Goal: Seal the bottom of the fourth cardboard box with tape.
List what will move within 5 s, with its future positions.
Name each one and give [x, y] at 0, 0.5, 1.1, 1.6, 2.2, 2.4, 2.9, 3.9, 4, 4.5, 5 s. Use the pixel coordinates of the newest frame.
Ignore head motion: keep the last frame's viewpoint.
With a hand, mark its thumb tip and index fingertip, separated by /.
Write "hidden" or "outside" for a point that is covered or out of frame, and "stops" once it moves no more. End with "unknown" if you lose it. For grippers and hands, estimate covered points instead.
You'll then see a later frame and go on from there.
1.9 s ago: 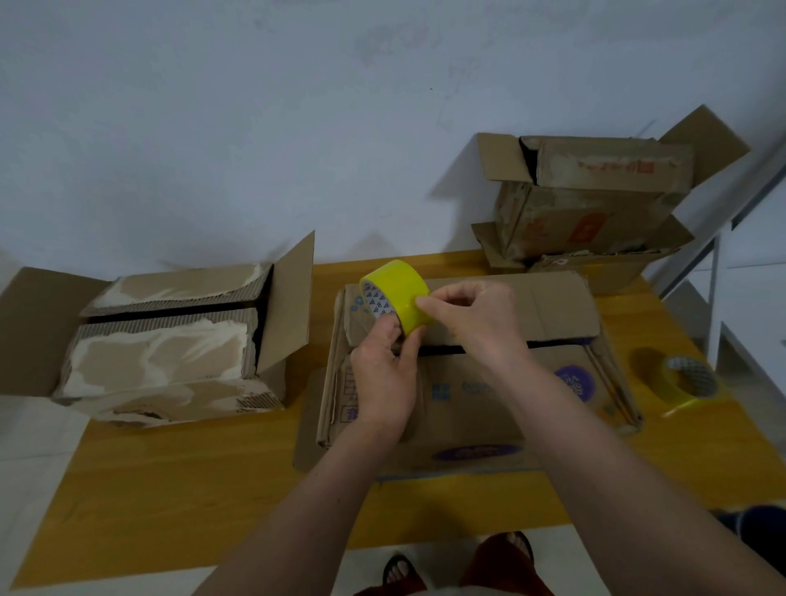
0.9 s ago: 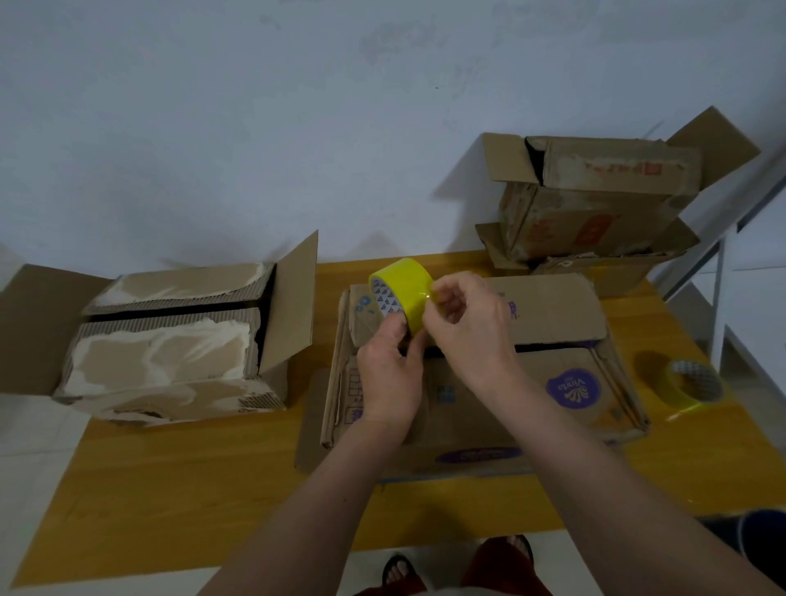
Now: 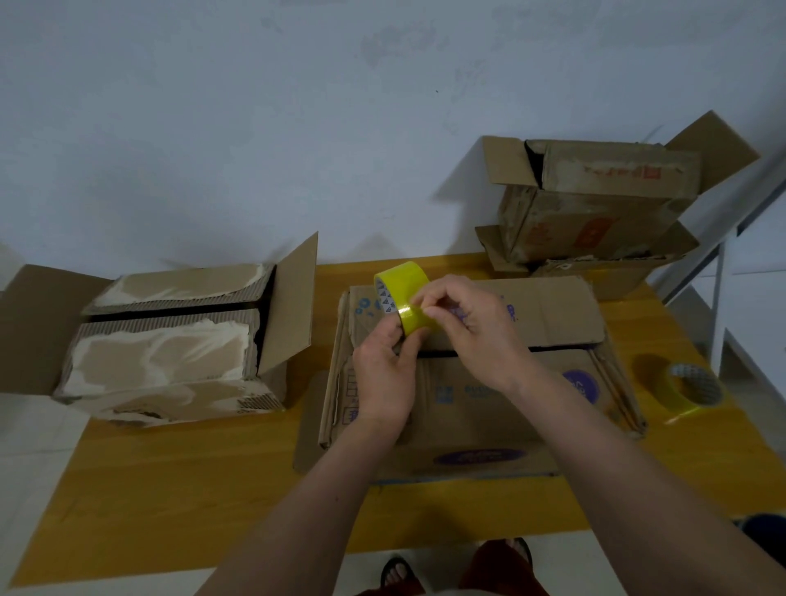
yellow tape roll: [404, 294] [411, 299] [399, 281] [413, 308] [398, 319] [395, 320] [383, 323] [398, 320] [407, 321] [429, 315] [445, 317]
cardboard box with purple print: [474, 371] [474, 371] [474, 371] [474, 371] [474, 371] [474, 371] [474, 371] [488, 371] [487, 372] [499, 369] [513, 367]
left hand: [423, 331]/[426, 319] [420, 304]/[403, 275] [343, 268]/[351, 264] [304, 312]/[327, 321] [307, 336]/[328, 347] [312, 338]/[329, 350] [319, 348]/[333, 362] [343, 325]/[358, 334] [333, 326]/[351, 338] [354, 316]/[358, 313] [419, 359]/[391, 306]
right hand: [428, 308]/[424, 311] [424, 292]/[422, 297] [390, 345]/[421, 243] [433, 311]/[430, 277] [415, 316]/[410, 298] [415, 319]/[410, 299] [401, 323]/[401, 305] [421, 326]/[412, 294] [433, 328]/[422, 297] [457, 319]/[451, 299] [469, 321]/[462, 294]

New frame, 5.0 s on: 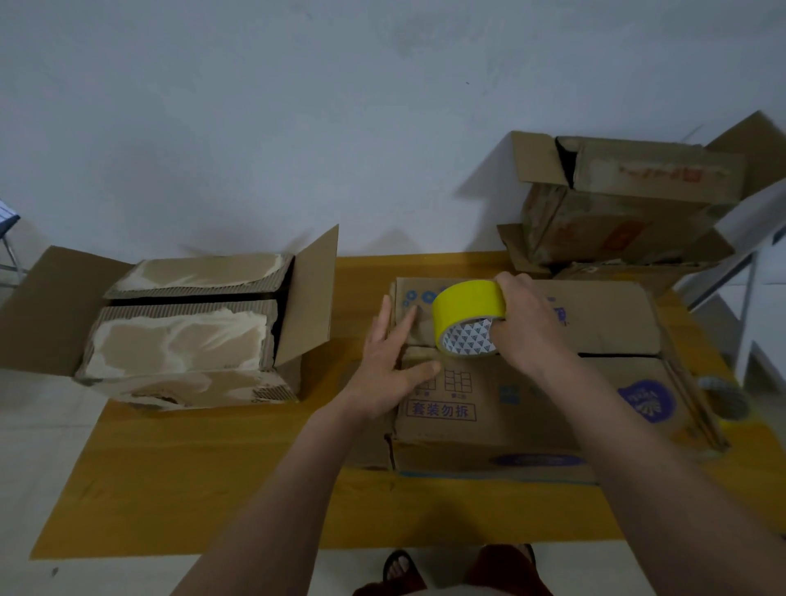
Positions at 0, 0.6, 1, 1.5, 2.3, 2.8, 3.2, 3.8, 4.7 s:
yellow tape roll: [469, 318] [481, 326] [474, 322] [492, 320] [504, 329] [551, 336] [564, 330] [571, 334] [632, 334]
cardboard box with purple print: [542, 375] [543, 379] [559, 379] [562, 373] [578, 366] [575, 369] [577, 368] [568, 368] [558, 370]
left hand: [440, 360]/[413, 304] [436, 365]/[411, 304] [422, 332]/[401, 280] [424, 296]/[393, 281] [418, 286]/[416, 277] [422, 286]/[421, 280] [427, 285]/[423, 263] [495, 297]/[493, 268] [526, 296]/[524, 270]
right hand: [494, 323]/[488, 296] [500, 329]/[473, 283] [492, 325]/[471, 280] [517, 322]/[492, 276] [508, 329]/[512, 295] [567, 341]/[540, 277] [573, 326]/[573, 295] [581, 337]/[581, 305] [667, 340]/[648, 307]

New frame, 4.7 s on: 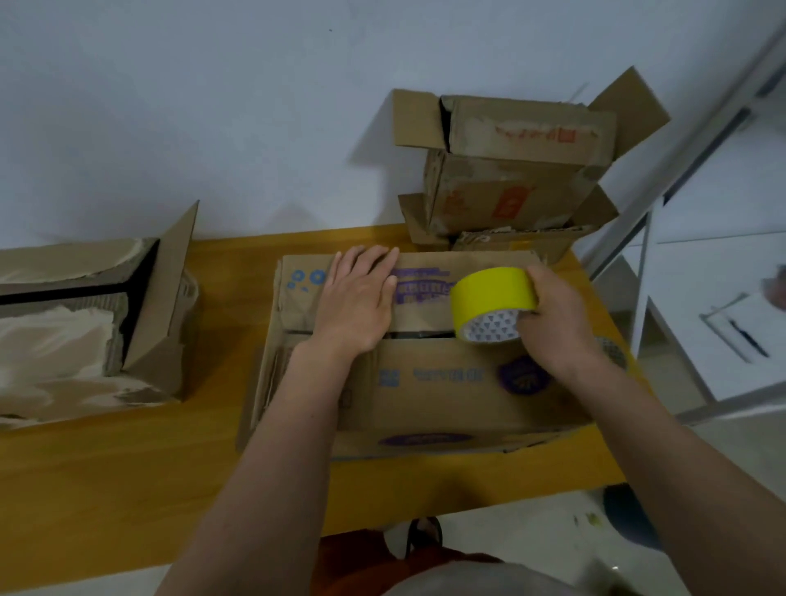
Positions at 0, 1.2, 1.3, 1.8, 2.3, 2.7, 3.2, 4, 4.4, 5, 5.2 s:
yellow tape roll: [494, 306] [465, 305] [466, 305] [479, 306] [502, 302] [514, 298] [546, 300] [556, 311] [561, 312] [586, 297] [577, 317]
cardboard box with purple print: [415, 350] [363, 347] stops
left hand: [391, 272]/[394, 243] [427, 251]/[431, 245] [430, 251]/[434, 247] [429, 248]/[431, 256] [422, 247]/[427, 257] [427, 247]/[431, 254] [427, 245]/[427, 257] [428, 242]/[426, 262] [461, 254]/[436, 254] [451, 244]/[433, 260] [451, 239]/[442, 249]
right hand: [524, 310]/[509, 276] [489, 301]/[481, 288] [490, 303]/[486, 290] [493, 304]/[492, 278] [524, 307]/[511, 261] [536, 300]/[524, 277] [559, 301]/[556, 284] [572, 312]/[569, 290] [560, 322]/[555, 319] [589, 312]/[578, 303] [580, 328]/[573, 313]

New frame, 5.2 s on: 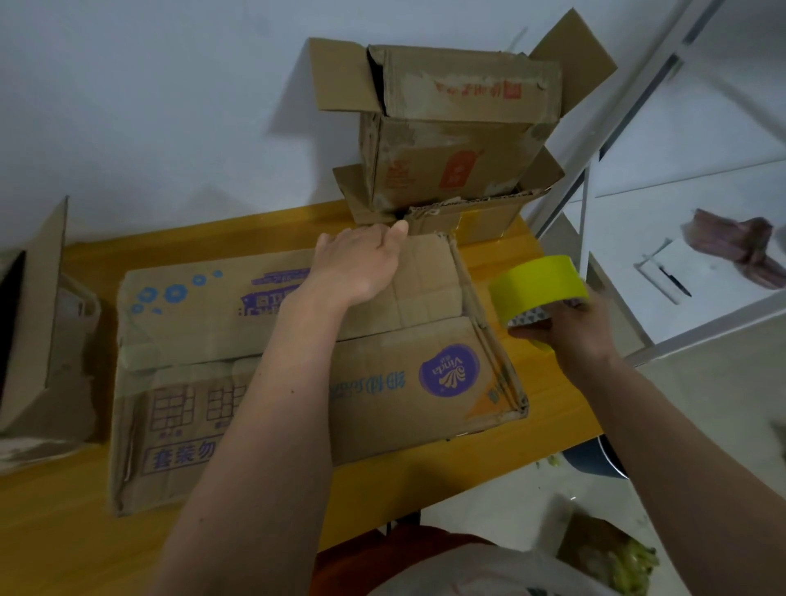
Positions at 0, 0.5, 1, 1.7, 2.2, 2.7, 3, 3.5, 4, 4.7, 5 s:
yellow tape roll: [538, 291] [516, 305] [512, 315] stops
cardboard box with purple print: [311, 364] [313, 361] [318, 374] [318, 374] [318, 374] [318, 374] [318, 374] [318, 374] [317, 386] [317, 352] [294, 343]
left hand: [400, 222]/[390, 232] [401, 225]/[395, 236] [427, 261]/[419, 224] [419, 271]/[425, 234] [379, 283]/[372, 236] [299, 411]/[287, 337] [203, 400]/[145, 331] [154, 376]/[100, 329] [112, 360]/[150, 338] [131, 292]/[144, 322] [248, 290]/[206, 256]
right hand: [542, 303]/[533, 287] [505, 325]/[503, 331] [507, 308]/[496, 275] [420, 355]/[419, 288] [375, 401]/[381, 318] [362, 357]/[403, 296] [354, 353]/[408, 301] [155, 442]/[173, 373] [273, 395]/[338, 331] [408, 351]/[452, 311] [420, 349]/[425, 318]

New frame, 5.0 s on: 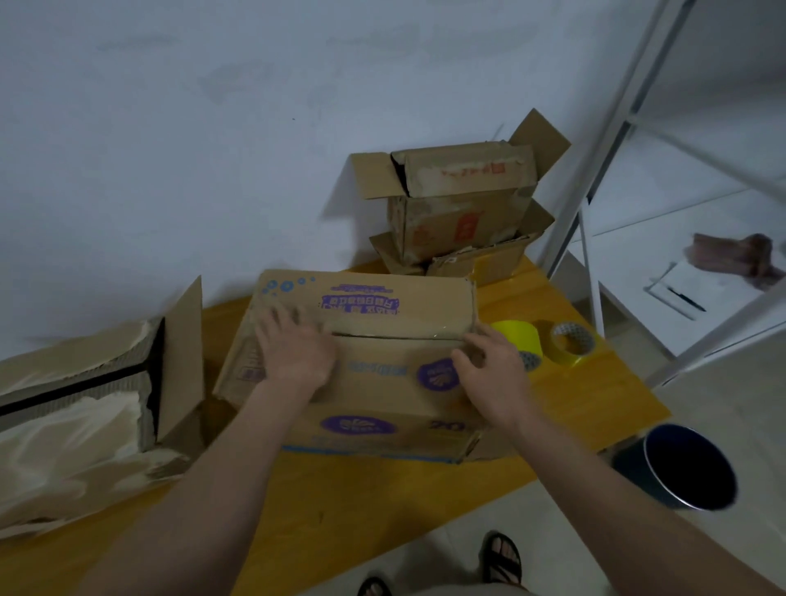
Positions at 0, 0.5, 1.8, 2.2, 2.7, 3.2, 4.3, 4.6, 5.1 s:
yellow tape roll: [518, 343] [518, 343] [518, 343] [518, 343] [445, 389] [454, 420] [458, 440] [484, 429] [529, 407]
cardboard box with purple print: [361, 359] [341, 350] [355, 334] stops
small white box cutter: hidden [483, 327] [481, 329] [479, 349] [493, 327] [435, 323] [481, 351] [520, 384] [540, 373]
left hand: [327, 324]/[296, 304] [448, 377]/[445, 320] [480, 448]/[466, 432] [440, 435]/[449, 431] [435, 370]/[407, 381] [431, 373]/[418, 378] [432, 407]/[434, 414] [465, 415]/[464, 406] [520, 404]/[499, 389]
right hand: [453, 347]/[455, 328] [495, 305]/[497, 284] [478, 343]/[468, 330] [490, 350]/[475, 348] [481, 337]/[473, 324] [422, 335]/[414, 322] [473, 351]/[471, 343] [520, 387]/[519, 378] [541, 370]/[536, 359]

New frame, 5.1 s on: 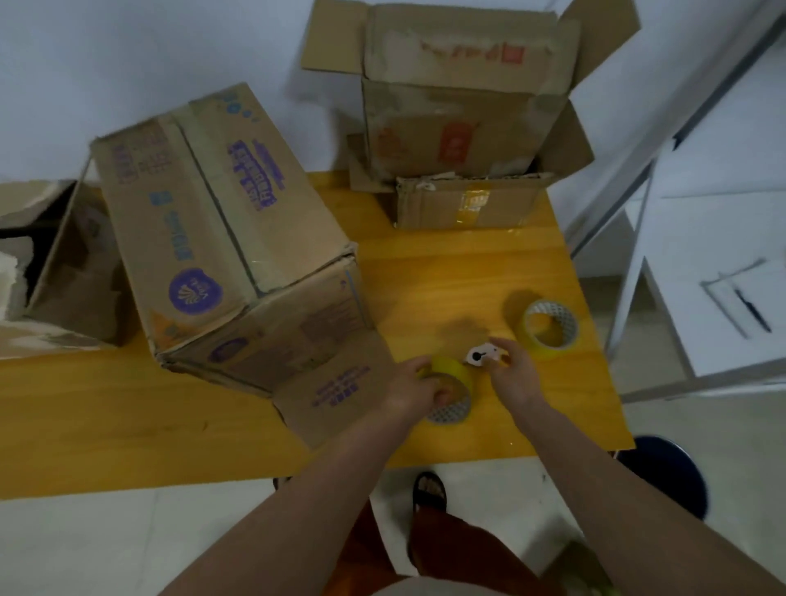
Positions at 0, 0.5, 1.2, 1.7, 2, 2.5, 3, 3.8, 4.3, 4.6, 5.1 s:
cardboard box with purple print: [233, 246] [233, 246] [233, 246] [233, 246] [233, 246] [233, 246] [233, 246] [246, 259] [247, 254] [252, 251] [255, 247]
left hand: [439, 384]/[429, 358] [419, 382]/[413, 351] [256, 309]/[222, 271] [248, 324]/[232, 264] [254, 328]/[223, 261] [246, 326]/[237, 267] [265, 303]/[255, 258] [263, 318]/[254, 316] [223, 286]/[221, 270] [192, 232]/[133, 201] [166, 206]/[130, 165]
right hand: [487, 352]/[491, 336] [475, 375]/[470, 392] [274, 314]/[267, 271] [269, 314]/[236, 252] [243, 318]/[237, 234] [272, 305]/[252, 246] [293, 301]/[269, 246] [257, 314]/[256, 294] [234, 281]/[234, 256] [215, 247]/[216, 213] [185, 182]/[188, 147]

